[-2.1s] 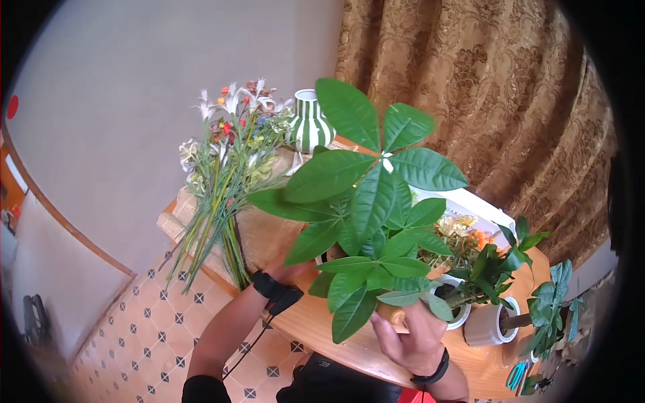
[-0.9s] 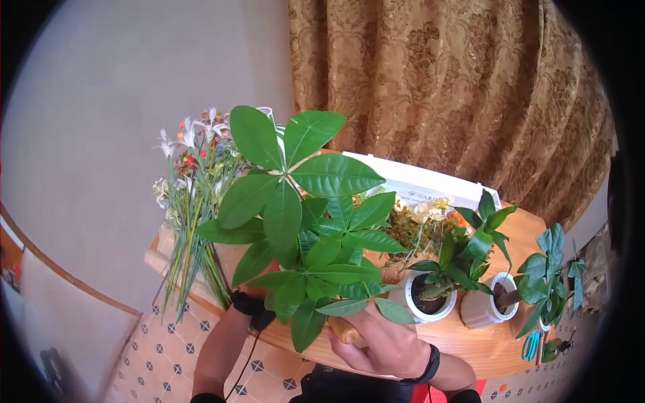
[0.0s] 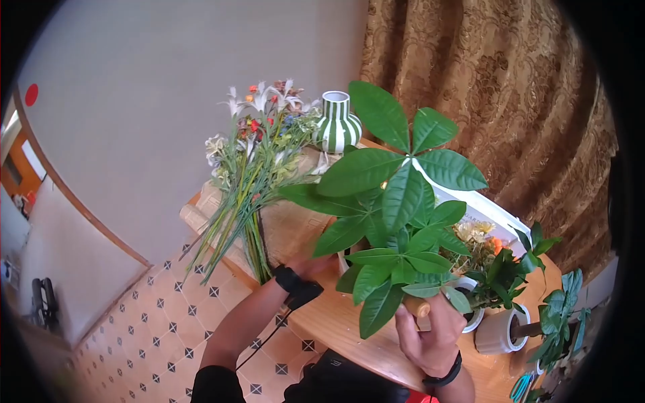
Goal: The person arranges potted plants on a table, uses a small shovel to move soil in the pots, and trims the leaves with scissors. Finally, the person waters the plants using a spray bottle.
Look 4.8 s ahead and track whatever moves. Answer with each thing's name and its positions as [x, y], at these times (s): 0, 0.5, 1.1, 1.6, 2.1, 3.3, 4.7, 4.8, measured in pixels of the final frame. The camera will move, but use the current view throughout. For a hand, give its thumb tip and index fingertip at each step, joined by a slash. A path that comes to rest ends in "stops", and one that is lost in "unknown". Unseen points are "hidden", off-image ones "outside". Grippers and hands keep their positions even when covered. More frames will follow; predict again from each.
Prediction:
small wooden-handled shovel: [414, 304] [423, 302] [402, 320] [401, 321] [431, 312] [447, 286] [444, 292] [446, 293]
left hand: [343, 254]/[349, 233] [355, 232]/[371, 230] [350, 254]/[359, 239] unknown
right hand: [395, 312]/[406, 288] [410, 304]/[417, 286] [393, 323]/[402, 303] [394, 325]/[405, 299] [428, 336]/[440, 316] [443, 302]/[458, 278] [440, 317]/[455, 303] [443, 318]/[458, 306]

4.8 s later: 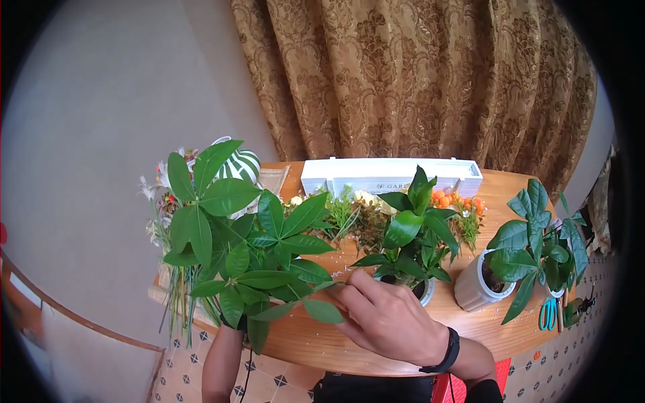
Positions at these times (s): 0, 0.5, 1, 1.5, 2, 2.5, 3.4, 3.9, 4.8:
right hand: [341, 318]/[348, 302] [344, 317]/[340, 295] [338, 306]/[334, 289] [338, 304]/[333, 287] [340, 309]/[331, 286] [339, 313]/[332, 285] [340, 321]/[325, 289] [341, 317]/[327, 284] [320, 301]/[313, 275]

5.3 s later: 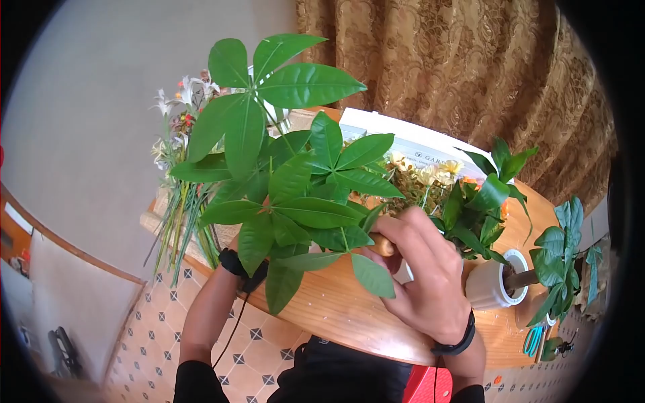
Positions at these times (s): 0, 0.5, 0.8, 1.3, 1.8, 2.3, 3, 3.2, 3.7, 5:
small wooden-handled shovel: [377, 243] [349, 314] [305, 305] [329, 270] [320, 265] [335, 265] [329, 267] [331, 267] [331, 270] [335, 273]
left hand: [263, 200]/[283, 195] [265, 198]/[293, 192] [274, 196]/[298, 190] [279, 193]/[308, 196] [283, 192]/[310, 196] [271, 193]/[300, 194] [274, 196]/[301, 196] [274, 196]/[301, 197] [269, 197]/[296, 197] [266, 196]/[294, 200]
right hand: [373, 259]/[373, 227] [373, 345]/[399, 326] [314, 335]/[325, 317] [316, 276]/[331, 256] [311, 270]/[326, 253] [324, 276]/[343, 252] [328, 272]/[337, 253] [324, 274]/[340, 252] [322, 277]/[342, 254] [325, 279]/[344, 257]

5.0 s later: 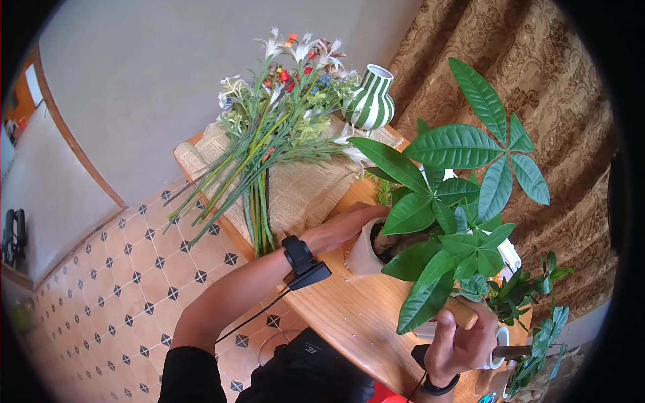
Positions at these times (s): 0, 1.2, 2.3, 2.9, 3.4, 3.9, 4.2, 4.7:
small wooden-handled shovel: [453, 307] [443, 309] [451, 317] [501, 369] [500, 366] [495, 365] [498, 370] [496, 357]
left hand: [388, 211]/[398, 223] [389, 214]/[399, 217] [373, 218]/[384, 215] [349, 222]/[353, 209] [328, 206]/[332, 200] [376, 343]/[384, 324] [459, 307]/[461, 285] [438, 276]/[441, 274]
right hand: [441, 310]/[464, 297] [428, 313]/[455, 299] [448, 339]/[474, 321] [512, 390]/[517, 382] [495, 383]/[508, 377] [491, 384]/[507, 378] [492, 388]/[510, 382] [491, 369]/[509, 365]

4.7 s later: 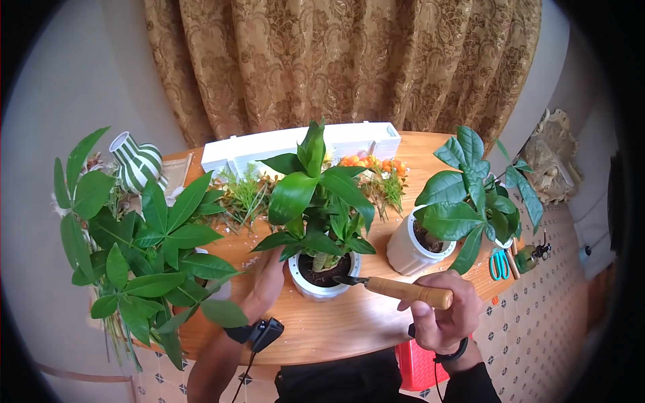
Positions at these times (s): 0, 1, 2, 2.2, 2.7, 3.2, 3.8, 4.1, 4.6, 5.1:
small wooden-handled shovel: [389, 288] [370, 284] [369, 282] [372, 281] [372, 279] [373, 279] [378, 276] [383, 276] [353, 285] [355, 283]
right hand: [399, 305]/[425, 281] [386, 297]/[406, 268] [386, 294]/[404, 268] [385, 293]/[404, 269] [386, 291]/[405, 268] [383, 287]/[402, 265] [389, 284]/[409, 262] [395, 286]/[417, 263] [353, 303]/[383, 274] [354, 302]/[385, 275]

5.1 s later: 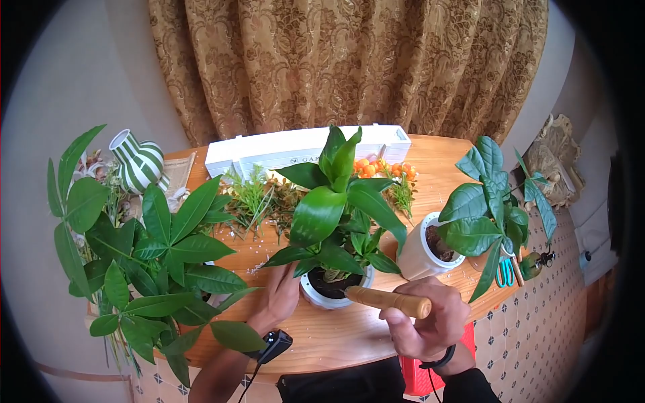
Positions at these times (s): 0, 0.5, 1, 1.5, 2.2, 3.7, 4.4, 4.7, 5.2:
small wooden-handled shovel: [374, 298] [381, 299] [401, 296] [406, 291] [408, 279] [399, 282] [401, 282] [393, 280] [394, 280]
right hand: [372, 317]/[405, 290] [378, 319]/[408, 291] [406, 314]/[441, 284] [408, 306]/[435, 275] [426, 288]/[440, 257] [409, 291]/[415, 270] [411, 289]/[416, 268] [404, 289]/[408, 267] [408, 290]/[407, 269]

